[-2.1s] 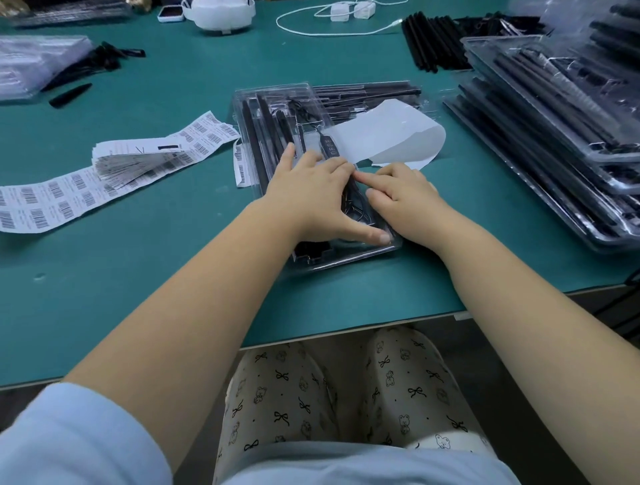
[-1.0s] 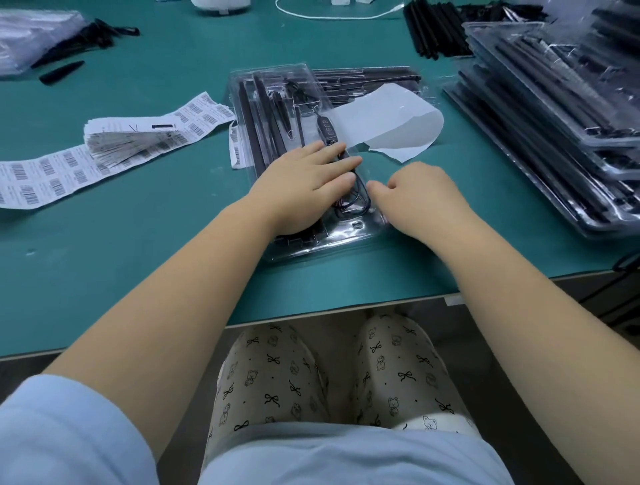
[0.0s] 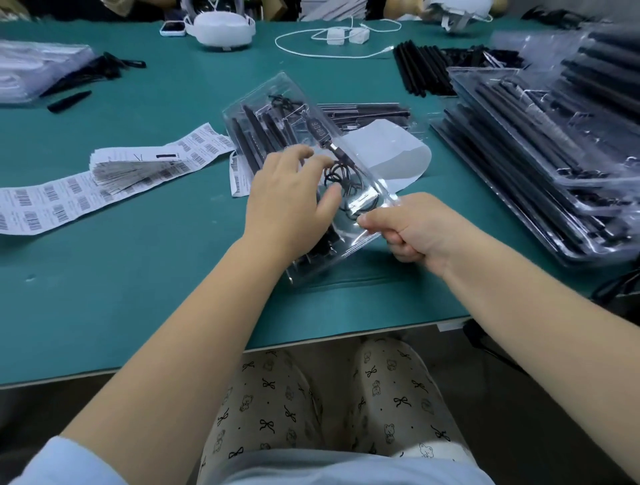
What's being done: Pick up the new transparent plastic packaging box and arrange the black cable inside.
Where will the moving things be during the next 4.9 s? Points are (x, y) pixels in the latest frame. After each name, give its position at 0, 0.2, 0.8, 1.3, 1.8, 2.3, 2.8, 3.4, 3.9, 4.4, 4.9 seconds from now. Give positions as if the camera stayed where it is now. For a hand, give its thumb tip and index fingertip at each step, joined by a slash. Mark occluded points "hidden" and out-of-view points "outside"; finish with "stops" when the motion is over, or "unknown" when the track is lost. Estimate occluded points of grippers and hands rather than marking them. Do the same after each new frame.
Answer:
clear plastic packaging box with black rods: (308, 175) (316, 156) (292, 110) (336, 145) (382, 129) (374, 140) (366, 143) (322, 187) (315, 202) (322, 203) (335, 234)
coiled black cable with switch: (343, 182) (359, 161) (290, 153) (307, 186) (333, 148) (330, 147) (328, 151) (306, 234) (291, 250) (293, 257) (311, 273)
left hand: (333, 178)/(326, 156) (331, 135)/(314, 129) (297, 146)/(297, 118) (311, 165)/(315, 179) (316, 183)/(317, 187) (315, 177)/(302, 184) (318, 187)/(312, 194) (275, 150)/(288, 168) (261, 165)/(268, 175) (262, 165)/(274, 176) (274, 192)/(292, 196)
right hand: (357, 222)/(381, 225) (378, 192)/(403, 203) (270, 217)/(343, 201) (362, 172)/(346, 172) (374, 157)/(377, 156) (370, 162)/(368, 158) (370, 164)/(364, 162) (352, 198)/(347, 207) (333, 193)/(332, 191) (341, 182)/(339, 191) (289, 180)/(325, 149)

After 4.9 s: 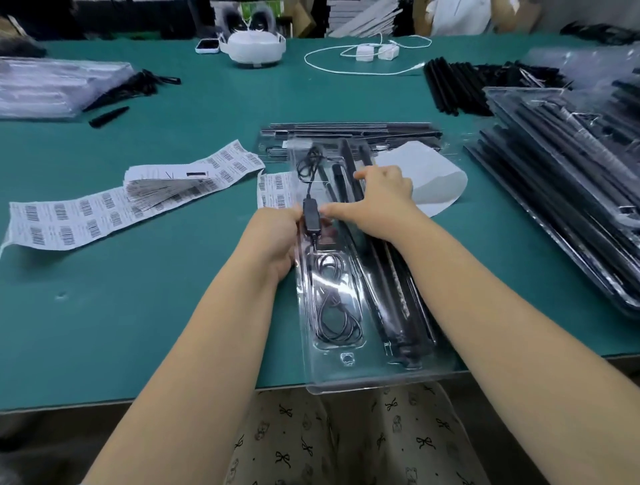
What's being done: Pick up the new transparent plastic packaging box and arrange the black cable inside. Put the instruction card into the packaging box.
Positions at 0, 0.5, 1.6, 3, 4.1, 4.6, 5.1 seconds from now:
clear plastic packaging box with black rods: (362, 260) (355, 259) (339, 260) (341, 228) (384, 248) stops
barcode label strip with mostly bare backing: (412, 175) (412, 175) (412, 175) (412, 175) (312, 188) (309, 177) (306, 164)
coiled black cable with switch: (335, 300) (329, 303) (299, 315) (311, 279) (354, 293) stops
left hand: (301, 214)/(319, 220) (299, 216)/(320, 218) (305, 211)/(320, 215) (293, 183)/(297, 187) (271, 204)/(241, 203) unknown
right hand: (317, 204)/(354, 171) (318, 204)/(350, 170) (336, 138)/(327, 135) (369, 180)/(375, 180) (398, 185)/(412, 206) (400, 184)/(414, 199) (408, 166)/(406, 178)

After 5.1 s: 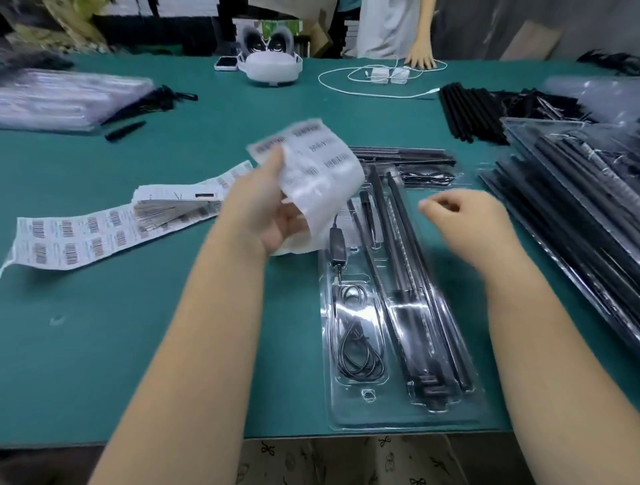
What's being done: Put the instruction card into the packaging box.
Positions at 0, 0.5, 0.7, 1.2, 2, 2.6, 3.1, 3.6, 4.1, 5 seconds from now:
barcode label strip with mostly bare backing: (315, 195) (358, 203) (361, 209) (362, 220) (359, 224) (265, 179) (358, 215) (355, 203) (415, 161) (399, 204)
left hand: (279, 146)/(300, 160) (360, 232)/(376, 211) (356, 216)/(374, 202) (367, 190)/(366, 213) (352, 189)/(359, 214) (223, 146)/(232, 138) (359, 204)/(369, 208) (275, 170)/(268, 151) (215, 217)/(199, 194) (204, 228)/(204, 207)
right hand: (420, 199)/(419, 211) (375, 201)/(376, 182) (377, 199)/(379, 177) (380, 198)/(379, 187) (376, 203)/(374, 198) (432, 180)/(423, 159) (366, 207)/(369, 187) (414, 186)/(420, 187) (494, 204)/(478, 191) (464, 205)/(495, 198)

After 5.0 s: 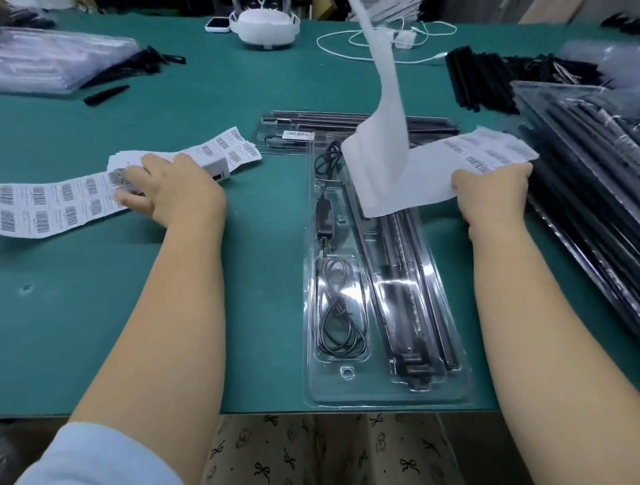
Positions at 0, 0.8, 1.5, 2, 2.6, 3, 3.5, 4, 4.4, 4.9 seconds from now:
clear plastic packaging box with black rods: (376, 262) (376, 262) (371, 270) (370, 263) (408, 214) (372, 214) (380, 218) (384, 217) (382, 211) (382, 211)
barcode label strip with mostly bare backing: (395, 175) (358, 180) (386, 182) (386, 182) (370, 61) (505, 176) stops
white instruction card: (175, 168) (213, 105) (294, 192) (268, 243) (259, 219) (270, 224) (444, 270) (440, 273) (446, 279) (410, 309)
white instruction card: hidden (207, 99) (177, 182) stops
coiled black cable with switch: (340, 310) (340, 310) (339, 306) (336, 300) (435, 224) (368, 251) (374, 257) (380, 254) (390, 243) (383, 252)
left hand: (185, 197)/(186, 175) (210, 86)/(229, 92) (292, 174)/(290, 187) (263, 232)/(271, 237) (254, 211)/(268, 209) (266, 220)/(275, 215) (351, 296)/(359, 278) (355, 315)/(356, 309) (335, 296)/(346, 293) (354, 248)/(364, 254)
right hand: (464, 176)/(498, 169) (344, 205)/(347, 189) (314, 409)/(296, 316) (313, 406)/(296, 305) (377, 253)/(421, 190) (373, 287)/(375, 270) (454, 239)/(455, 246) (446, 249)/(436, 249) (450, 253)/(442, 246) (411, 294)/(403, 262)

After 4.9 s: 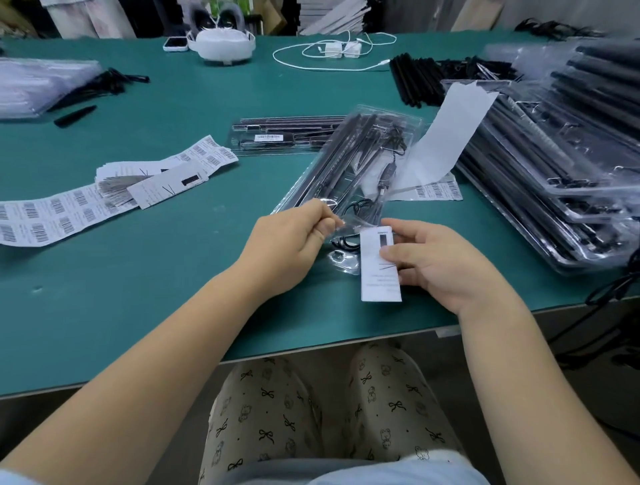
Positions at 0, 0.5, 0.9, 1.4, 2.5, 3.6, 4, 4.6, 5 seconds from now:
white instruction card: (379, 264) (354, 224) (353, 219) (356, 222) (354, 219) (361, 216) stops
left hand: (328, 218)/(337, 224) (328, 224)/(337, 225) (329, 225)/(336, 227) (338, 268)/(336, 266) (328, 243)/(327, 250) (336, 249)/(330, 253) (337, 254)/(331, 255) (336, 249)/(331, 253) (337, 258)/(331, 259)
right hand: (378, 252)/(369, 228) (369, 217)/(383, 239) (337, 262)/(337, 239) (361, 262)/(360, 242) (368, 263)/(355, 242) (366, 256)/(369, 233) (343, 272)/(351, 233) (374, 263)/(378, 242) (375, 258)/(366, 251)

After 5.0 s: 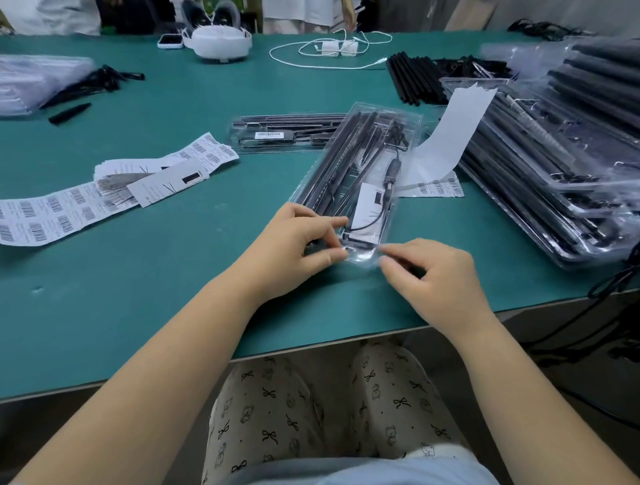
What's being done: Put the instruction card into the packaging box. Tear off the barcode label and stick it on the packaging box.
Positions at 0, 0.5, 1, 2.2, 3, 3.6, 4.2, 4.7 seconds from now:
clear plastic packaging box with black rods: (356, 182) (356, 182) (351, 183) (267, 160) (311, 210) (311, 218) (302, 220) (314, 216)
barcode label strip with mostly bare backing: (440, 146) (440, 146) (440, 146) (440, 146) (440, 146) (440, 146) (398, 140) (326, 157)
white instruction card: (368, 213) (367, 213) (368, 211) (206, 154) (225, 189) (244, 201) hidden hidden
coiled black cable with switch: (365, 227) (365, 230) (363, 229) (188, 153) (218, 193) (234, 200) (242, 198) hidden
left hand: (344, 254)/(338, 256) (345, 263)/(337, 257) (350, 257)/(335, 254) (142, 189)/(145, 183) (170, 194)/(174, 206) (198, 184)/(180, 180) (258, 188)/(258, 190) (254, 75)/(272, 113)
right hand: (382, 254)/(372, 247) (347, 280)/(342, 250) (362, 270)/(343, 260) (403, 125)/(389, 148) (427, 170)/(438, 202) (409, 179)/(442, 199) (419, 144)/(422, 139) (325, 200)/(311, 169)

